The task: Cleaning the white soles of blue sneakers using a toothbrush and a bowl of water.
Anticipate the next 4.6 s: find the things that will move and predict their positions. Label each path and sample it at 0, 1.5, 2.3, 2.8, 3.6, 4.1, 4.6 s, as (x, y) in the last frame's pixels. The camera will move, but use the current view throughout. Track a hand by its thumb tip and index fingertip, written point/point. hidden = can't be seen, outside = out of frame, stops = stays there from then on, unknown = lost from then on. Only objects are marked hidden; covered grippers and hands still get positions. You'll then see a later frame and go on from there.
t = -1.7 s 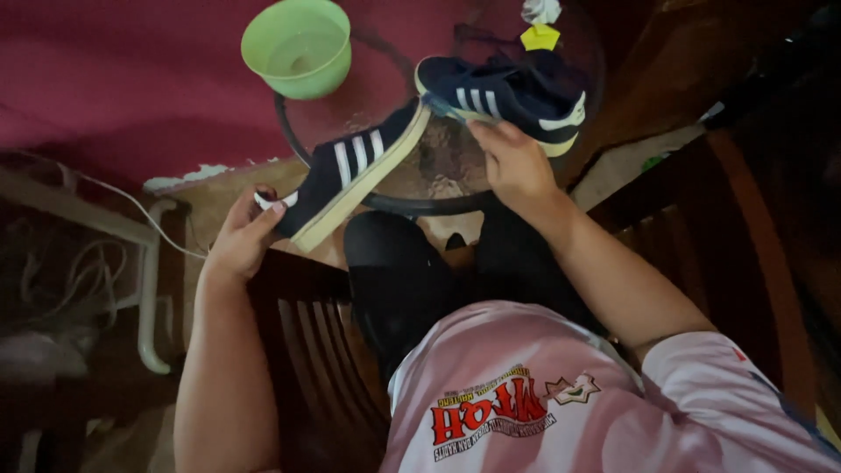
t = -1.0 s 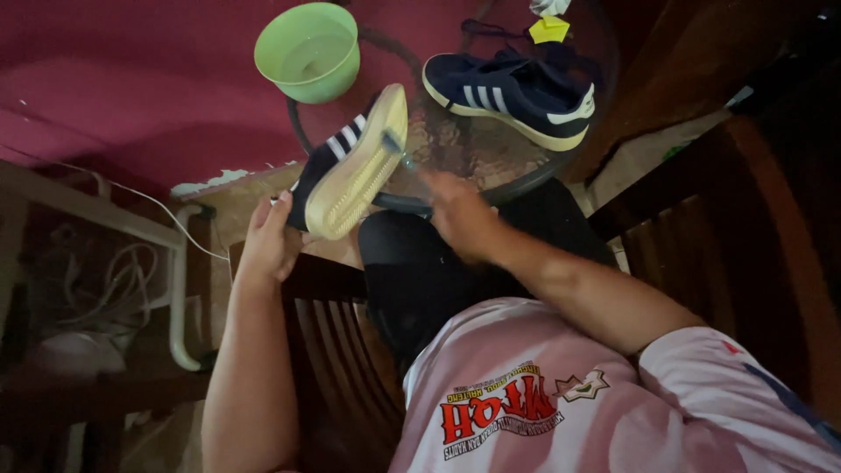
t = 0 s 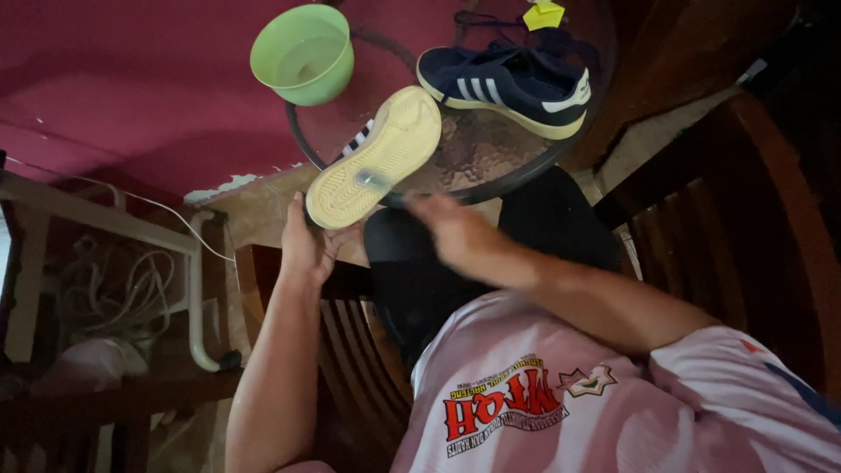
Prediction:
navy sneaker with white stripes: (372, 158) (385, 180) (390, 171) (394, 169) (397, 167) (392, 185) (408, 199)
blue toothbrush: (392, 196) (506, 178) (508, 164) (492, 128) (541, 152) (529, 173) (522, 177)
left hand: (297, 193)/(331, 194) (339, 233)/(317, 203) (347, 208)/(328, 171) (361, 169)/(325, 135) (386, 135)/(372, 134) (380, 186)/(362, 181) (394, 200)/(375, 195)
right hand: (411, 199)/(409, 196) (516, 193)/(501, 169) (520, 179)/(506, 152) (533, 147)/(509, 125) (586, 157)/(552, 151) (577, 174)/(546, 169) (575, 174)/(542, 174)

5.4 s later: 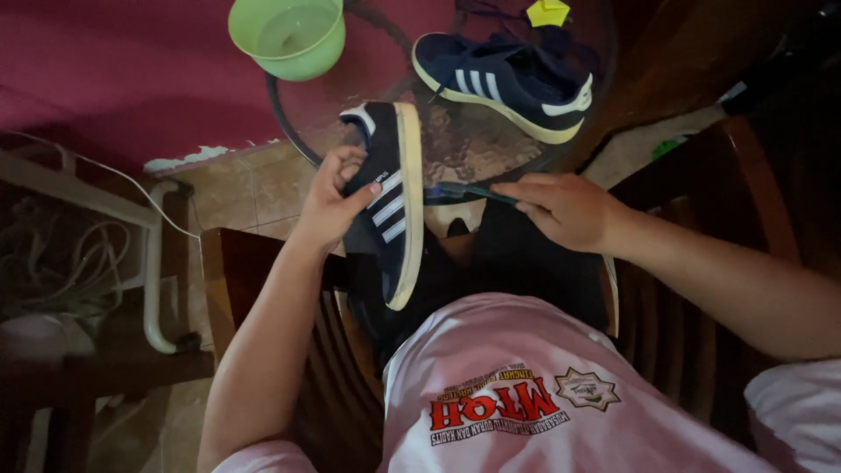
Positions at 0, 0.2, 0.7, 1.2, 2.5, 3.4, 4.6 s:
blue toothbrush: (484, 192) (454, 180) (455, 229) (439, 293) (456, 287) (465, 268) (479, 238)
left hand: (385, 191)/(365, 155) (384, 191)/(366, 149) (379, 187)/(361, 149) (370, 173)/(375, 164) (357, 174)/(369, 159) (361, 170)/(371, 155) (408, 190)/(378, 151)
right hand: (521, 202)/(496, 185) (496, 181)/(468, 170) (508, 233)/(469, 219) (478, 301)/(448, 288) (512, 286)/(470, 281) (518, 258)/(478, 259) (529, 231)/(494, 227)

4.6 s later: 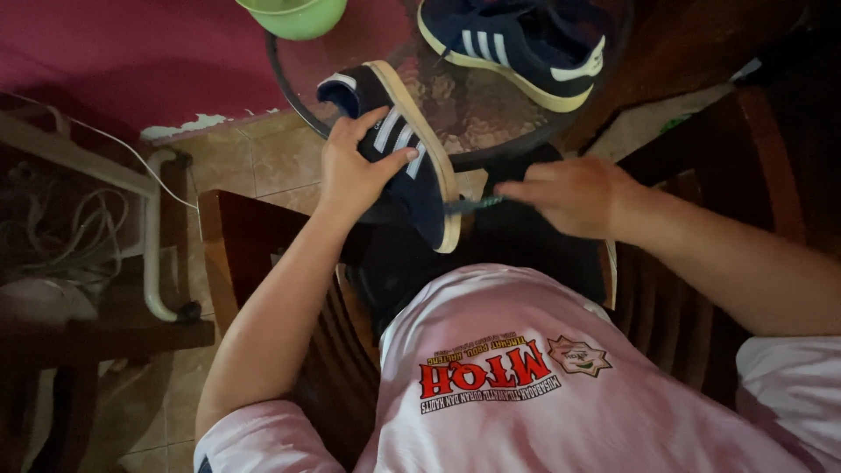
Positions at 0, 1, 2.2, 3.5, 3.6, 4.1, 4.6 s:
navy sneaker with white stripes: (401, 148) (378, 145) (369, 139) (380, 129) (384, 126) (389, 117) (387, 113)
blue toothbrush: (486, 202) (503, 192) (464, 135) (535, 105) (562, 100) (620, 60) (635, 39)
left hand: (413, 150)/(383, 109) (391, 138)/(353, 109) (373, 130)/(325, 100) (360, 90)/(347, 78) (364, 62)/(369, 70) (378, 129)/(364, 64) (346, 127)/(336, 110)
right hand: (538, 195)/(502, 190) (554, 181)/(518, 173) (510, 126)/(482, 121) (586, 114)/(552, 92) (601, 117)/(576, 93) (640, 91)/(627, 60) (620, 74)/(629, 40)

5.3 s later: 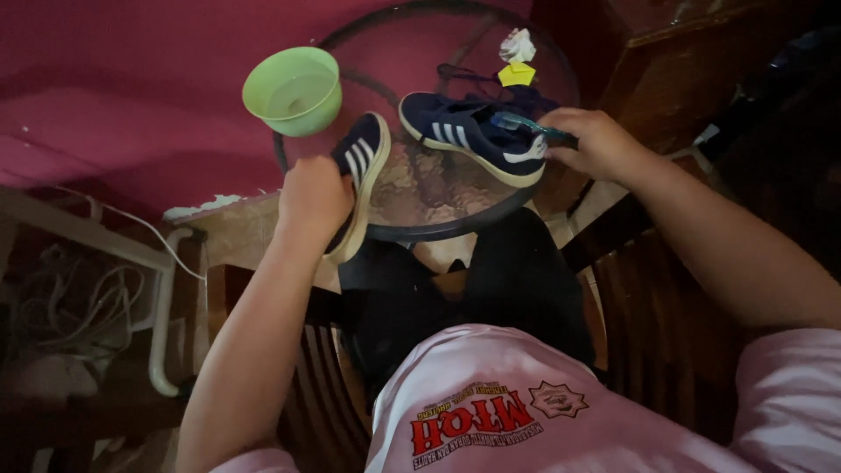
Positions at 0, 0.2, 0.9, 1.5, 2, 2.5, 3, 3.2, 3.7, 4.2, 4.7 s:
navy sneaker with white stripes: (357, 177) (365, 172) (376, 152) stops
navy sneaker with white stripes: (474, 135) (468, 142) (441, 150) (441, 150) (445, 147) (441, 161) (424, 168) stops
blue toothbrush: (536, 127) (513, 159) (486, 111) (475, 124) (488, 91) (479, 118) (459, 181) (459, 192) (464, 163) (458, 196) (481, 153)
left hand: (347, 181)/(333, 186) (353, 164)/(343, 164) (379, 171)/(385, 158) (440, 224)/(438, 174) (437, 216)/(428, 182) (425, 203)/(400, 188) (407, 218)/(393, 208) (411, 222)/(395, 212) (410, 234)/(392, 212) stops
right hand: (542, 151)/(529, 130) (517, 181)/(508, 159) (469, 151)/(471, 122) (474, 143)/(476, 141) (495, 113)/(498, 105) (500, 128)/(489, 120) (479, 176)/(479, 188) (483, 197)/(476, 190) (496, 171)/(491, 168) (492, 188)/(480, 183) (506, 163)/(495, 160)

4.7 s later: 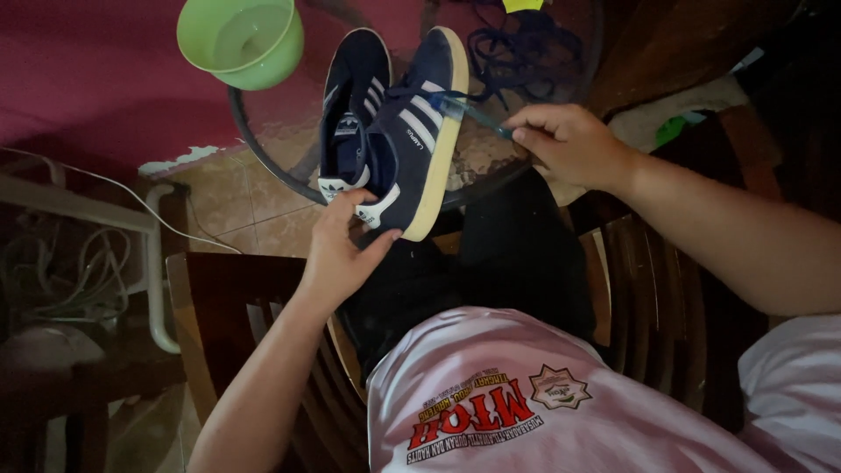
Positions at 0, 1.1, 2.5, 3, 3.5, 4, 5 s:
navy sneaker with white stripes: (417, 134) (414, 132) (412, 142) (420, 148) (424, 155) (415, 168) (420, 173)
blue toothbrush: (482, 120) (481, 141) (500, 65) (511, 82) (525, 63) (495, 118) (499, 80)
left hand: (399, 232)/(372, 200) (394, 231)/(373, 202) (397, 243)/(370, 217) (391, 246)/(368, 214) (384, 244)/(374, 212) (387, 244)/(360, 229) (390, 253)/(368, 225)
right hand: (514, 132)/(500, 128) (517, 148)/(506, 141) (534, 87)/(522, 79) (533, 102)/(534, 102) (557, 72)/(540, 65) (548, 113)/(529, 106) (537, 87)/(551, 89)

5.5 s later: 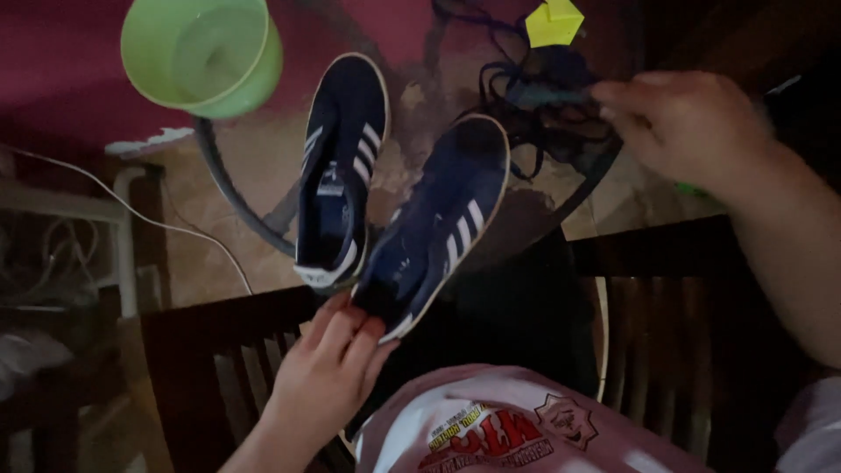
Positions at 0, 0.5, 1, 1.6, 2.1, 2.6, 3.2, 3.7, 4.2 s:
navy sneaker with white stripes: (436, 229) (441, 233) (461, 235) (458, 248) (441, 248) (433, 245) (419, 229) (417, 226) (431, 234)
blue toothbrush: (565, 95) (542, 141) (518, 189) (545, 219) (487, 233) (481, 176) (424, 338) (476, 215) (535, 96)
left hand: (394, 345)/(378, 327) (370, 347)/(391, 331) (391, 350)/(405, 342) (395, 348)/(408, 359) (389, 343)/(385, 334) (380, 328)/(355, 307) (380, 313)/(359, 292) (369, 315)/(344, 298) (382, 328)/(359, 312)
right hand: (614, 115)/(595, 90) (544, 173)/(526, 160) (582, 198)/(549, 169) (609, 214)/(574, 202) (559, 230)/(533, 224) (544, 185)/(525, 161) (467, 326)/(446, 309) (528, 211)/(508, 201) (574, 114)/(573, 116)

